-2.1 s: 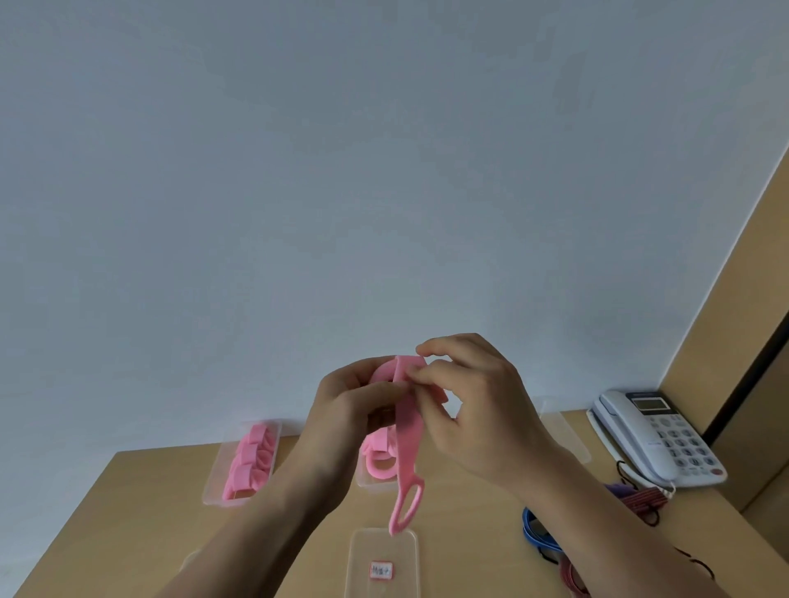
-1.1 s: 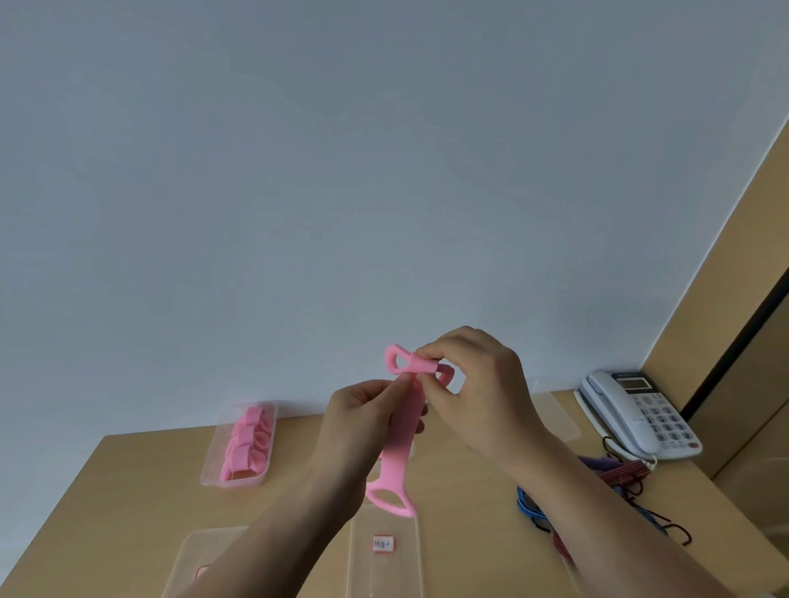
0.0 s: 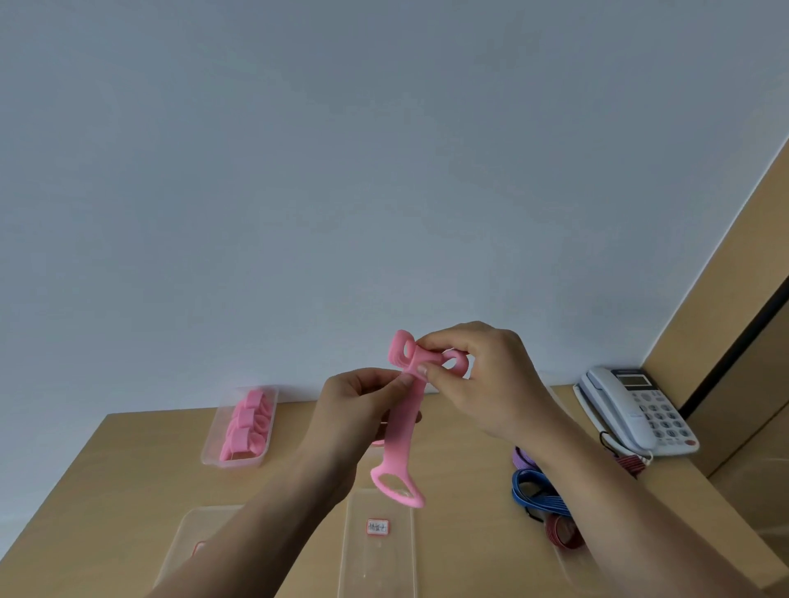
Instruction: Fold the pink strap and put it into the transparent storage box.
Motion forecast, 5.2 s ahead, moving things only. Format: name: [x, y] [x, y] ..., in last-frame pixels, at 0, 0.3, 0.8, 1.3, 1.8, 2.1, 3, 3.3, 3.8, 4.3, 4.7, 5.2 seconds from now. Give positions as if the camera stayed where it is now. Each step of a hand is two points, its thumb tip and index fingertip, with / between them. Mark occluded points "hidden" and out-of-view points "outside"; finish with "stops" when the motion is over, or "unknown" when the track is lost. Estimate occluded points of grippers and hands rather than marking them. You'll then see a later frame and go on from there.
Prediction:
pink rubber strap with loop handles: [406, 407] [406, 416] [403, 417] [396, 416] [402, 411] [397, 408] [415, 411] [393, 416] [327, 447] [322, 487] [359, 451] [374, 433]
left hand: [416, 376]/[420, 388] [426, 386]/[425, 387] [413, 380]/[422, 386] [409, 404]/[394, 370] [403, 382]/[413, 393] [405, 372]/[413, 385] [413, 396]/[432, 403] [390, 377]/[419, 401] [313, 457]/[348, 424] [314, 503]/[341, 471] [356, 443]/[359, 439] [355, 433]/[353, 424]
right hand: [425, 363]/[420, 359] [428, 371]/[422, 361] [426, 371]/[416, 357] [416, 384]/[405, 374] [417, 374]/[410, 365] [421, 385]/[412, 365] [426, 385]/[417, 364] [412, 402]/[397, 385] [334, 433]/[312, 419] [314, 512]/[326, 482] [364, 466]/[367, 441] [381, 445]/[377, 428]

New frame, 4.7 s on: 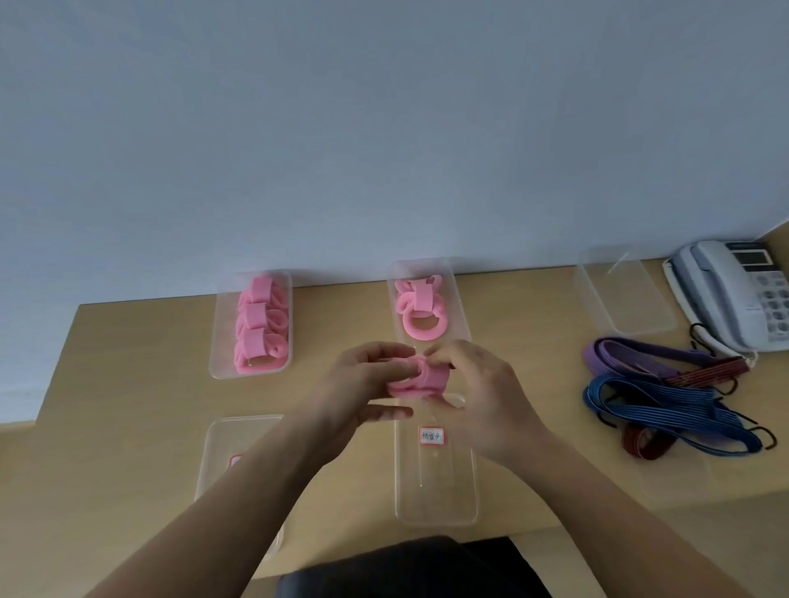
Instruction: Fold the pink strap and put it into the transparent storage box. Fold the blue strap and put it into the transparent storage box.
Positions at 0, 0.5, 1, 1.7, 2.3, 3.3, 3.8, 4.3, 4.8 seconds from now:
pink rubber strap with loop handles: [418, 377] [421, 331] [435, 327] stops
blue striped strap with hooks: [669, 413] [669, 413] [669, 413] [669, 413] [666, 397] outside outside outside outside
left hand: [418, 377]/[415, 360] [398, 333]/[396, 324] [408, 362]/[404, 336] [586, 452]/[584, 420] [648, 464]/[645, 436] outside outside unknown
right hand: [427, 399]/[430, 368] [432, 347]/[425, 327] [446, 373]/[454, 335] [673, 456]/[683, 395] [697, 411]/[687, 389] outside outside outside unknown

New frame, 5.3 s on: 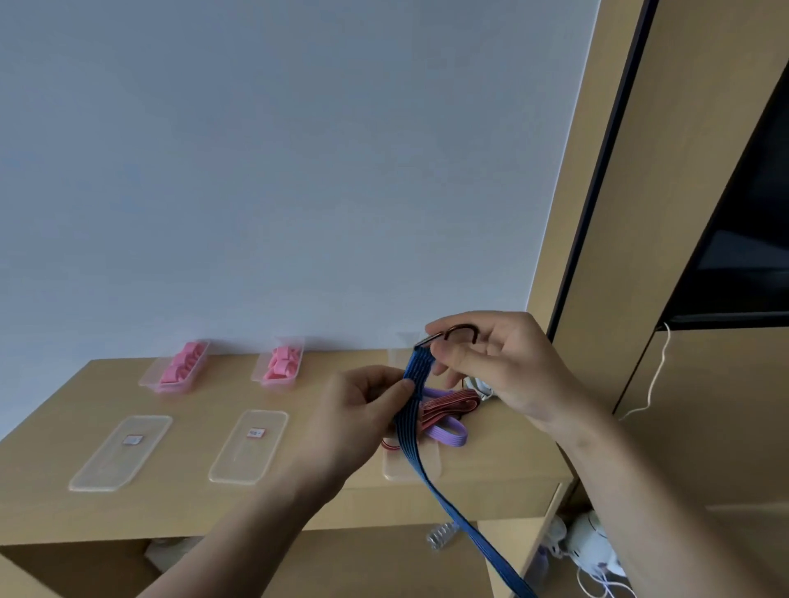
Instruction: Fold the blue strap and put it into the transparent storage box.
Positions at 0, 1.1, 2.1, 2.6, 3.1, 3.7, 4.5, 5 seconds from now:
blue striped strap with hooks: [409, 407] [399, 406] [394, 403] [385, 402] [398, 396] [404, 404] [392, 409] [404, 409]
left hand: [404, 381]/[425, 385] [392, 373]/[416, 378] [389, 363]/[409, 366] [381, 371]/[401, 358] [392, 366]/[415, 384] [385, 358]/[419, 382] [386, 388]/[406, 377] [398, 409]/[415, 411]
right hand: [435, 344]/[428, 331] [408, 349]/[402, 340] [411, 381]/[400, 372] [392, 380]/[396, 335] [410, 369]/[405, 342] [424, 382]/[417, 370] [396, 393]/[386, 358] [411, 380]/[406, 351]

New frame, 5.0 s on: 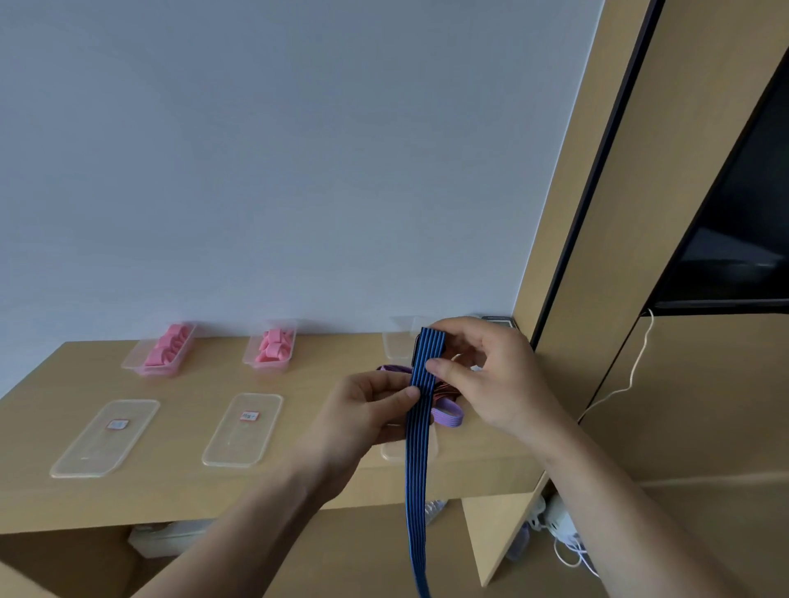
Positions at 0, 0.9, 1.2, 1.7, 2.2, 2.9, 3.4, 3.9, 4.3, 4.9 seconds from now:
blue striped strap with hooks: [422, 388] [394, 383] [401, 391] [415, 389] [417, 376] [412, 385] [405, 387] [403, 391] [412, 373] [417, 369]
left hand: [415, 388]/[432, 390] [390, 349]/[405, 350] [391, 361]/[415, 354] [405, 363]/[416, 372] [404, 370]/[425, 396] [406, 347]/[431, 366] [400, 362]/[430, 367] [397, 368]/[428, 370] [404, 355]/[423, 375] [401, 342]/[434, 378]
right hand: [429, 360]/[425, 331] [405, 385]/[402, 369] [412, 374]/[418, 341] [419, 380]/[414, 349] [431, 353]/[434, 325] [441, 386]/[427, 374] [416, 379]/[415, 339] [412, 386]/[399, 350] [418, 364]/[417, 331] [435, 347]/[431, 319]

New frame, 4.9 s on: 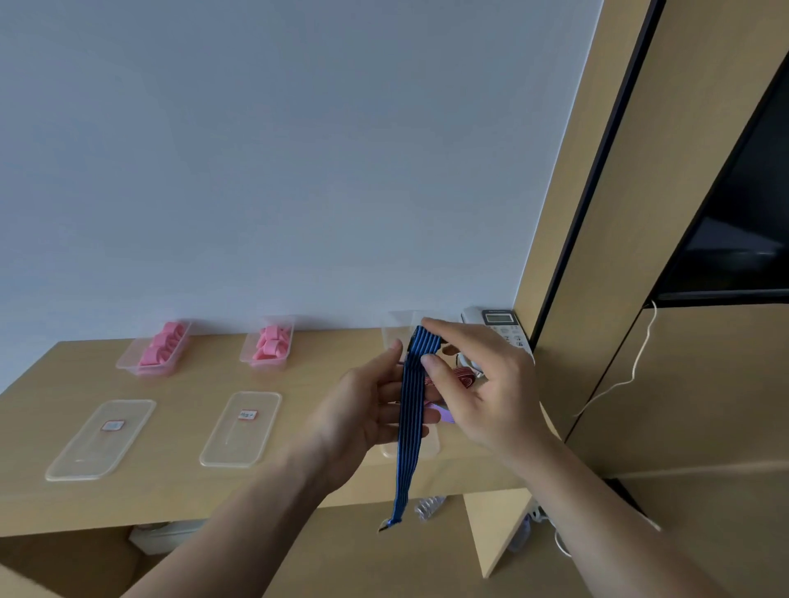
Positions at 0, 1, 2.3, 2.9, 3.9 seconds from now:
blue striped strap with hooks: [417, 370] [412, 381] [399, 390] [400, 394] [412, 391]
left hand: [400, 342]/[435, 379] [407, 366]/[409, 355] [396, 353]/[415, 363] [401, 367]/[398, 345] [399, 345]/[431, 373]
right hand: [435, 348]/[431, 318] [415, 374]/[415, 344] [426, 383]/[401, 371] [401, 389]/[394, 355] [426, 385]/[418, 355]

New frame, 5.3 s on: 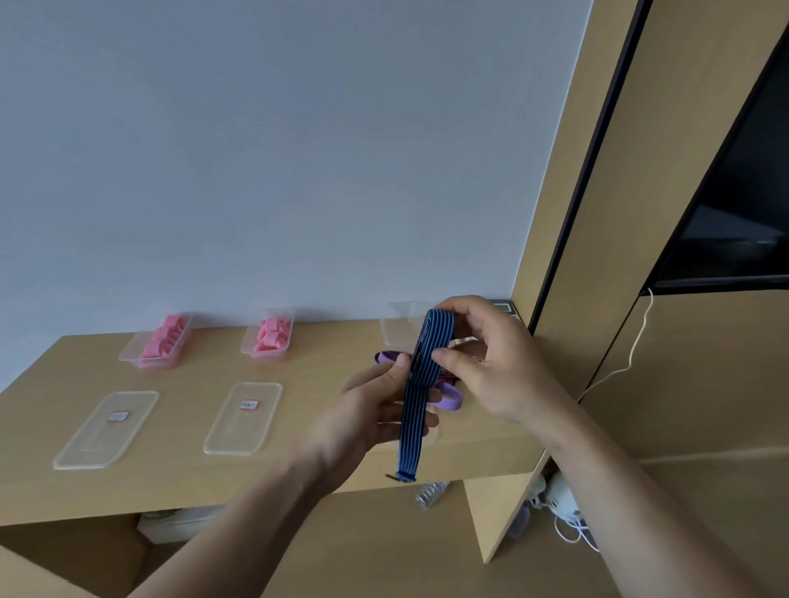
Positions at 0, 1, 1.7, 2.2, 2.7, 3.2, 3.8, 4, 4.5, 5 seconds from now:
blue striped strap with hooks: [425, 364] [397, 388] [417, 368] [427, 362] [409, 374] [406, 380] [454, 392] [459, 387] [426, 347] [394, 318]
left hand: [405, 358]/[437, 378] [402, 358]/[419, 361] [398, 350]/[426, 380] [414, 355]/[445, 393] [395, 333]/[425, 359] [412, 359]/[412, 363] [455, 375]/[456, 373] [465, 372]/[462, 370] [423, 332]/[424, 331] [381, 323]/[374, 321]
right hand: [435, 350]/[433, 314] [404, 407]/[403, 392] [420, 371]/[428, 326] [432, 361]/[438, 316] [411, 395]/[419, 366] [416, 434]/[428, 391] [471, 433]/[455, 396] [476, 417]/[463, 383] [423, 345]/[423, 337] [390, 313]/[397, 314]

